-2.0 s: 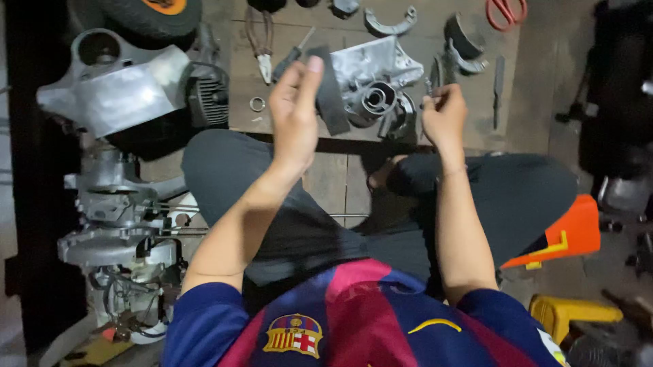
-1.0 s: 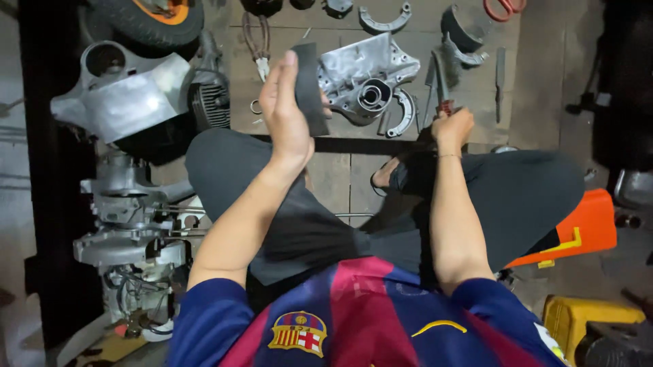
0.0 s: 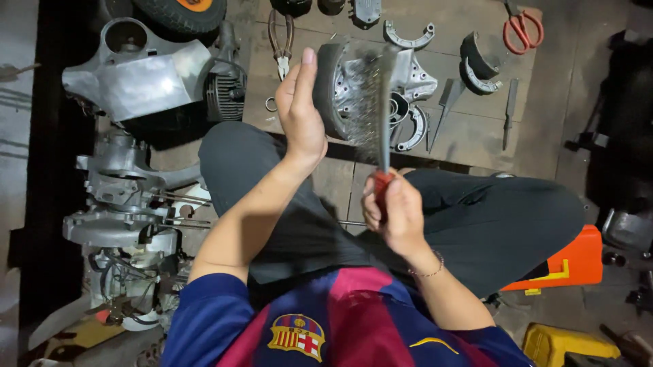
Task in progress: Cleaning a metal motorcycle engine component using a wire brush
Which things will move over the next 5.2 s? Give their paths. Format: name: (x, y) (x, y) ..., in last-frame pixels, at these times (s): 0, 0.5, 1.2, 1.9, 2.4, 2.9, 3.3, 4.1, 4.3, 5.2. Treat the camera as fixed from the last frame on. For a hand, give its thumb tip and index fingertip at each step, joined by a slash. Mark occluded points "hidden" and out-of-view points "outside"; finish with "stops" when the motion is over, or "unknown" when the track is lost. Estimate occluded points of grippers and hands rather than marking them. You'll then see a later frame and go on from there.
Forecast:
curved brake shoe with dark lining: (326, 92) (329, 97) (315, 87) (327, 92) (325, 97) (342, 98) (344, 96) (353, 127) (355, 127) (334, 124)
wire brush with red handle: (382, 138) (361, 147) (360, 165) (362, 172) (402, 157) (466, 131) (459, 131) (433, 111) (443, 113) (419, 118)
left hand: (308, 56)/(307, 94) (313, 64)/(332, 71) (298, 57)/(321, 54) (310, 64)/(331, 80) (312, 54)/(320, 85) (326, 65)/(336, 86) (336, 53)/(349, 75) (350, 80)/(370, 102) (353, 88)/(374, 109) (328, 86)/(343, 108)
right hand: (395, 180)/(366, 192) (377, 188)/(356, 203) (386, 205)/(367, 228) (392, 214)/(371, 233) (414, 202)/(386, 205) (457, 168)/(439, 164) (437, 149)/(422, 177) (433, 121)/(425, 149) (443, 119)/(432, 145) (420, 123)/(413, 147)

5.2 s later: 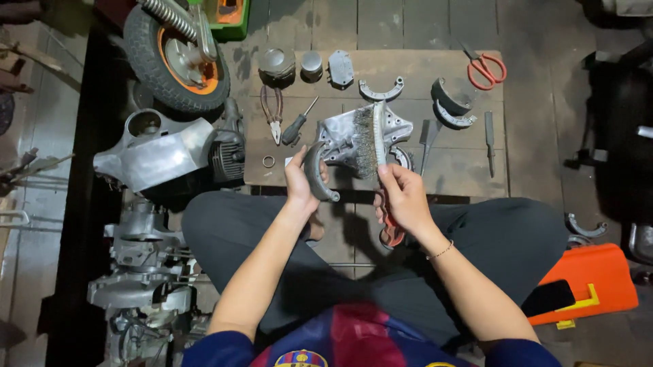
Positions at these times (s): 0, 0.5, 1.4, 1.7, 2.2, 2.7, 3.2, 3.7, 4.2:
curved brake shoe with dark lining: (313, 175) (314, 174) (317, 168) (309, 172) (308, 170) (308, 169) (318, 150) (335, 144) (321, 141)
wire brush with red handle: (379, 163) (365, 165) (363, 158) (355, 157) (353, 160) (357, 154) (383, 156) (408, 146) (393, 145)
left hand: (304, 144)/(319, 161) (305, 147)/(316, 162) (305, 139)/(319, 150) (298, 144)/(313, 159) (296, 140)/(315, 160) (291, 136)/(312, 159) (295, 112)/(321, 140) (316, 107)/(337, 136) (300, 106)/(326, 136)
right hand: (381, 167)/(378, 190) (368, 168)/(367, 188) (365, 163)/(363, 185) (356, 161)/(357, 185) (355, 164)/(353, 187) (360, 160)/(356, 180) (384, 164)/(380, 187) (408, 151)/(399, 171) (394, 150)/(389, 172)

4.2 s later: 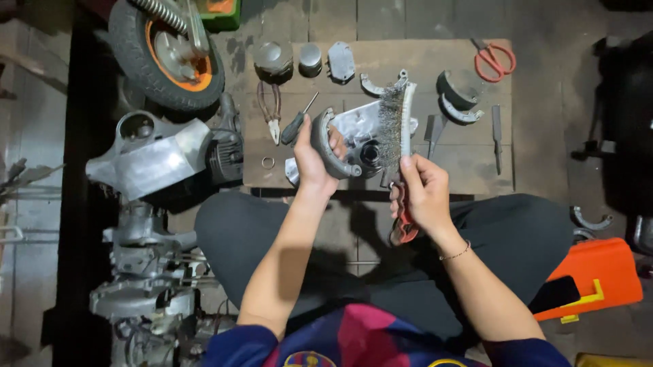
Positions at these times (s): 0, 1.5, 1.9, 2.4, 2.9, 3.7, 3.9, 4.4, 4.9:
curved brake shoe with dark lining: (324, 148) (360, 173) (356, 172) (338, 161) (353, 172) (340, 161) (353, 172) (319, 156) (349, 169)
wire brush with red handle: (402, 153) (389, 164) (386, 165) (369, 175) (381, 167) (374, 175) (384, 165) (404, 153) (377, 176)
left hand: (301, 112)/(330, 143) (355, 141)/(359, 126) (353, 143)/(362, 130) (334, 129)/(338, 113) (353, 140)/(355, 126) (333, 136)/(339, 116) (345, 149)/(346, 132) (300, 122)/(325, 149) (340, 147)/(343, 122)
right hand: (403, 158)/(397, 181) (390, 173)/(395, 197) (389, 174)/(396, 198) (371, 183)/(383, 206) (382, 175)/(394, 199) (375, 184)/(385, 206) (386, 173)/(393, 197) (404, 165)/(395, 191) (379, 184)/(389, 208)

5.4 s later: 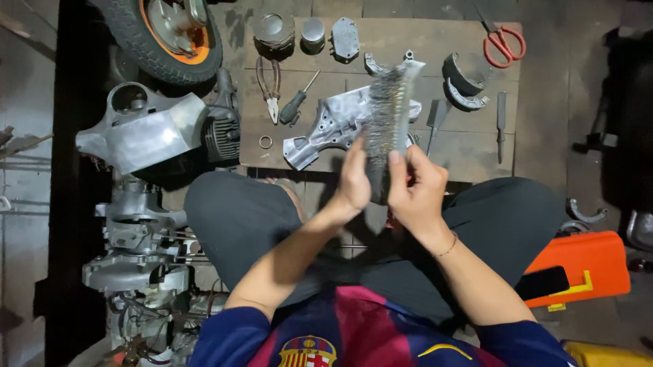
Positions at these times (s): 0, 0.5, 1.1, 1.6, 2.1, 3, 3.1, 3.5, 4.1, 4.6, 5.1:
curved brake shoe with dark lining: (377, 168) (336, 147) (325, 139) (329, 136) (324, 134) (322, 136) (345, 147) (347, 144) (356, 152) (329, 140) (361, 156)
wire brush with red handle: (396, 143) (453, 129) (401, 142) (403, 142) (372, 166) (370, 166) (387, 154) (390, 155) (399, 148) (374, 162) (406, 146)
left hand: (364, 147)/(377, 124) (321, 109)/(348, 93) (301, 105)/(340, 92) (311, 103)/(340, 131) (324, 110)/(336, 128) (318, 119)/(334, 125) (349, 128)/(369, 132) (337, 132)/(353, 134) (345, 144)/(360, 149) (330, 127)/(345, 129) (355, 143)/(367, 160)
right hand: (396, 155)/(402, 182) (452, 145)/(427, 163) (400, 155)/(385, 177) (408, 155)/(388, 177) (375, 176)/(385, 203) (373, 175)/(376, 199) (392, 163)/(390, 192) (395, 165)/(391, 192) (403, 158)/(401, 189) (379, 173)/(379, 199) (407, 155)/(398, 185)

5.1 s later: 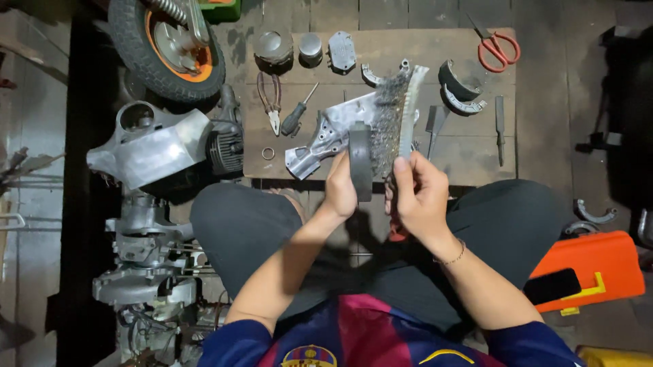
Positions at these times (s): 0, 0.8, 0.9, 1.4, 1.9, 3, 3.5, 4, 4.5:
curved brake shoe with dark lining: (360, 161) (333, 146) (347, 152) (340, 146) (336, 153) (326, 145) (337, 148) (348, 154) (296, 134)
wire brush with red handle: (402, 150) (378, 164) (388, 157) (384, 159) (430, 137) (372, 167) (383, 157) (390, 152) (359, 176)
left hand: (353, 149)/(366, 165) (334, 136)/(351, 135) (343, 145)/(359, 148) (332, 136)/(352, 141) (341, 136)/(344, 155) (324, 132)/(340, 134) (331, 142)/(342, 137) (334, 150)/(355, 154) (287, 124)/(310, 124)
right hand: (403, 158)/(396, 188) (380, 173)/(376, 200) (390, 166)/(383, 192) (383, 170)/(378, 194) (429, 153)/(410, 175) (376, 176)/(384, 203) (386, 167)/(381, 193) (392, 164)/(385, 187) (361, 182)/(376, 206)

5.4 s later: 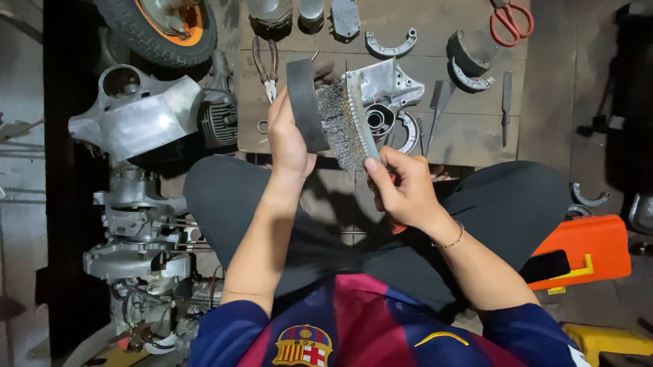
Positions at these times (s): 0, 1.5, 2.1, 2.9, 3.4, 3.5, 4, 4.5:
curved brake shoe with dark lining: (306, 106) (301, 98) (290, 95) (321, 103) (305, 110) (303, 109) (296, 104) (293, 102)
wire brush with red handle: (366, 151) (366, 161) (359, 160) (369, 159) (394, 153) (415, 139) (377, 159) (363, 164)
left hand: (300, 84)/(322, 66) (284, 76)/(332, 72) (269, 70)/(315, 57) (306, 85)/(359, 73) (276, 76)/(329, 59) (272, 75)/(327, 66) (270, 75)/(323, 66) (273, 80)/(324, 66)
right hand: (369, 162)/(387, 184) (370, 169)/(392, 187) (363, 165)/(385, 183) (369, 163)/(390, 184) (394, 164)/(413, 188) (411, 152)/(415, 179) (378, 168)/(401, 187) (369, 170)/(391, 189)

